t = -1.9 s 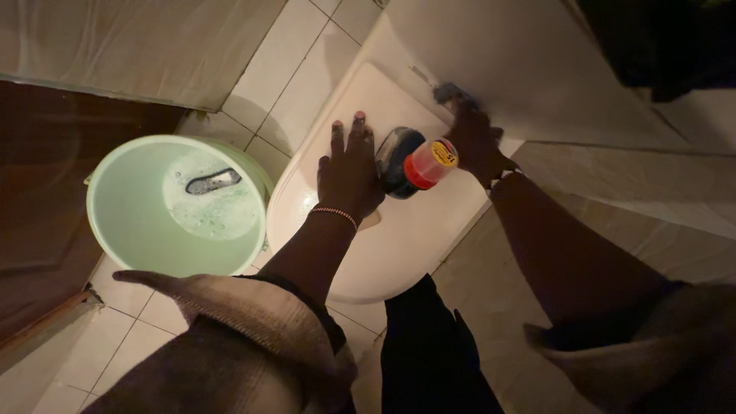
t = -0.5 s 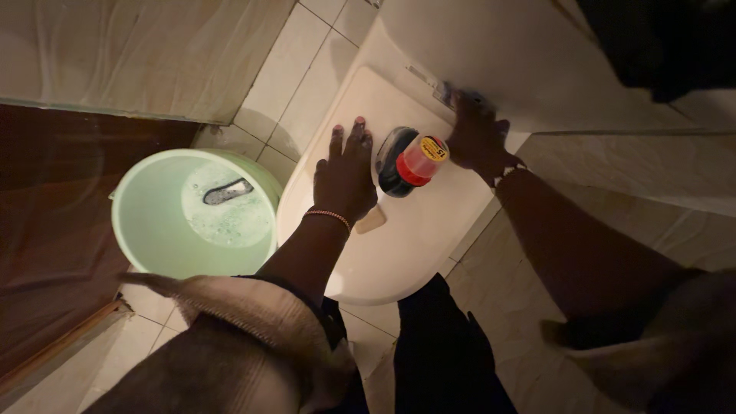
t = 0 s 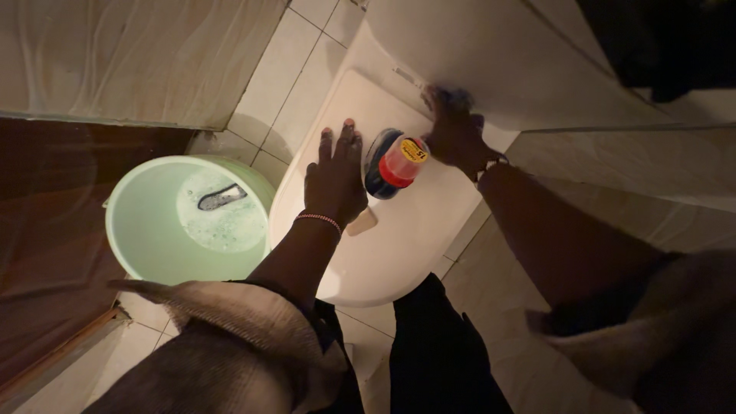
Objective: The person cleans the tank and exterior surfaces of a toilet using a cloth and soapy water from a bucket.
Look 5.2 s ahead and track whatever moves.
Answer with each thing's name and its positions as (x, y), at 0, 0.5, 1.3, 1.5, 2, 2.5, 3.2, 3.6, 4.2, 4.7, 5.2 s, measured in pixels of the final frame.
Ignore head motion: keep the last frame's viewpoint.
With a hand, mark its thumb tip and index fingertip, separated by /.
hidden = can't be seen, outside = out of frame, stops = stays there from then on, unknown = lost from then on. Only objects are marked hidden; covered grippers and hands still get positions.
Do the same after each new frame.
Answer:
small blue cloth: (451, 98) (450, 97) (447, 106) (449, 97) (436, 89) (433, 94) (439, 101) (448, 106) (395, 62) (428, 89) (432, 91)
left hand: (351, 181)/(355, 134) (353, 183)/(356, 133) (357, 182)/(358, 132) (359, 182)/(358, 131) (359, 182)/(359, 130) (358, 182)/(359, 131) (368, 184)/(359, 129) (359, 189)/(355, 131) (353, 182)/(358, 130) stops
right hand: (423, 142)/(432, 88) (434, 137)/(434, 101) (444, 131)/(452, 110) (439, 130)/(443, 96) (440, 126)/(433, 89) (441, 125)/(429, 94) (435, 135)/(441, 100) (448, 138)/(453, 114) (416, 105)/(403, 75) (452, 127)/(440, 97) (455, 122)/(435, 92)

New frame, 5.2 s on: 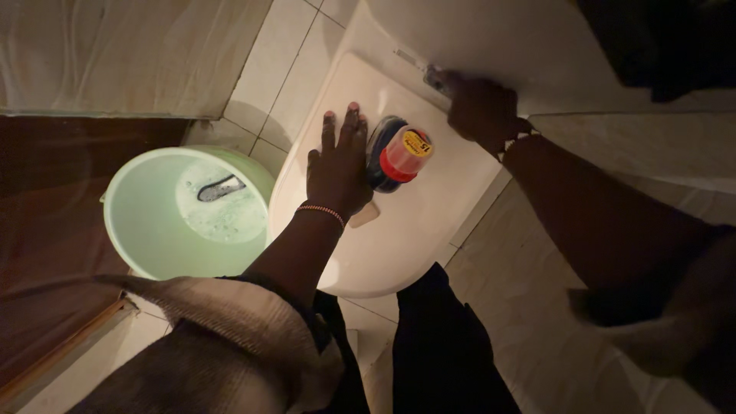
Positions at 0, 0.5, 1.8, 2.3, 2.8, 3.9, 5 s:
small blue cloth: (436, 78) (455, 89) (492, 124) (490, 123) (491, 128) (510, 137) (425, 10)
left hand: (357, 175)/(360, 120) (360, 176)/(358, 118) (370, 178)/(369, 117) (366, 180)/(372, 120) (362, 179)/(370, 121) (364, 180)/(375, 130) (369, 182)/(378, 134)
right hand: (461, 111)/(439, 79) (461, 109)/(438, 82) (509, 136)/(506, 127) (491, 138)/(492, 119) (492, 139)/(493, 127) (515, 151)/(525, 164) (443, 17)/(426, 22)

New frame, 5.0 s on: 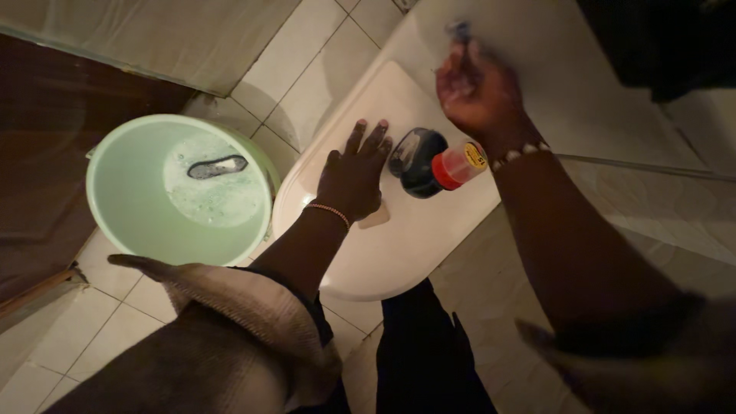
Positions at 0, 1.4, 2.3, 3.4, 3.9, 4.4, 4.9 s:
small blue cloth: (460, 33) (446, 5) (481, 66) (489, 103) (479, 87) (509, 98) (540, 102)
right hand: (475, 45)/(458, 45) (451, 9)/(442, 4) (497, 71)/(490, 66) (499, 100)/(493, 98) (490, 85)/(483, 83) (520, 100)/(515, 97) (546, 116)/(531, 110)

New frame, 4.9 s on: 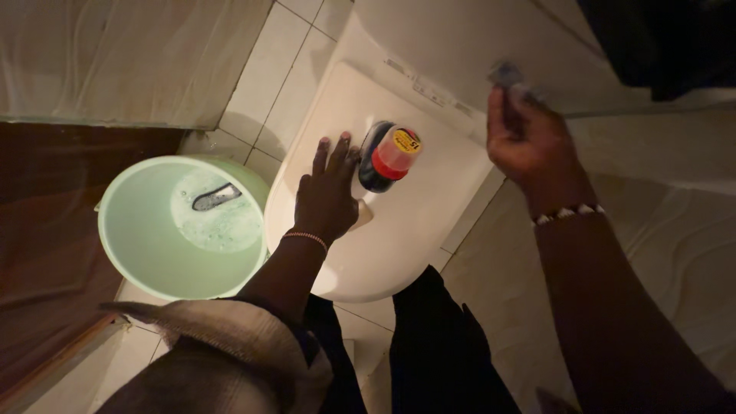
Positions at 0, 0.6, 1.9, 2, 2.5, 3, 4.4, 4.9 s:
small blue cloth: (507, 78) (551, 85) outside outside outside outside outside outside
left hand: (350, 202)/(354, 150) (346, 197)/(345, 144) (312, 80)/(316, 49) (346, 33)/outside outside outside outside outside
right hand: (516, 91)/(500, 88) (564, 93)/(551, 80) outside outside outside outside outside outside

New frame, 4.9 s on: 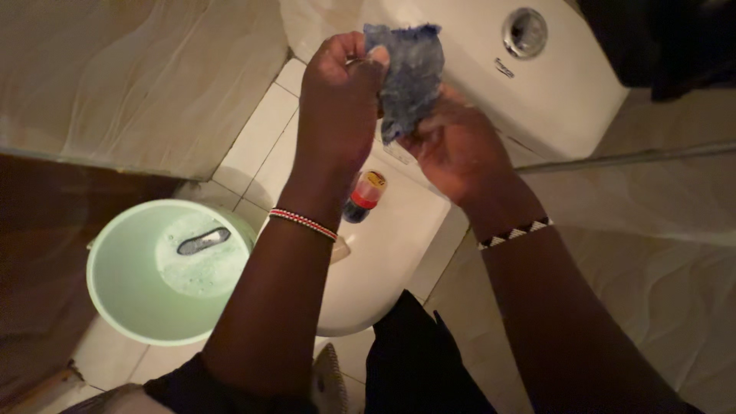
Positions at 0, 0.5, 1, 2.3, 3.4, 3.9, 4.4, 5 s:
small blue cloth: (408, 78) (504, 76) (547, 35) (451, 32) (518, 95) (585, 74) (568, 83) (618, 84)
left hand: (384, 53)/(381, 60) (484, 46)/(479, 49) (452, 25)/outside (407, 24)/outside (474, 23)/outside (486, 66)/outside (483, 68)/outside (473, 52)/outside
right hand: (425, 101)/(409, 75) (528, 106)/(507, 95) (529, 72)/(584, 28) (380, 121)/(425, 36) (417, 162)/(474, 77) (537, 100)/(592, 70) (504, 67)/(513, 47) (523, 95)/(604, 77)

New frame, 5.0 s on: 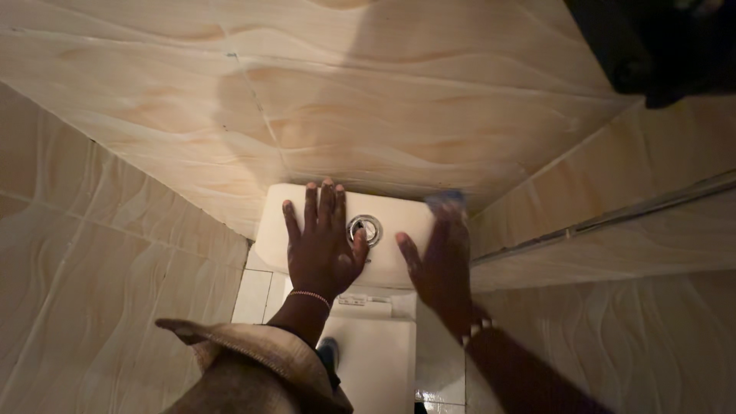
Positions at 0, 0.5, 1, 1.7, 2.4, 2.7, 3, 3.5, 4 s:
small blue cloth: (446, 204) (298, 168) (285, 234) (421, 213) (425, 194) (458, 213) (416, 215) (458, 203) (435, 207)
left hand: (359, 231)/(335, 187) (397, 246)/(356, 217) (397, 236)/(349, 215) (420, 273)/(418, 269) (381, 217)/(374, 181) (367, 213)/(342, 180) (371, 219)/(341, 185) (407, 232)/(409, 193) (401, 245)/(402, 196)
right hand: (401, 235)/(437, 203) (296, 195)/(296, 168) (296, 241)/(275, 235) (437, 269)/(409, 247) (400, 240)/(412, 192) (415, 255)/(433, 208) (402, 267)/(399, 220) (418, 238)/(441, 194) (404, 245)/(417, 196)

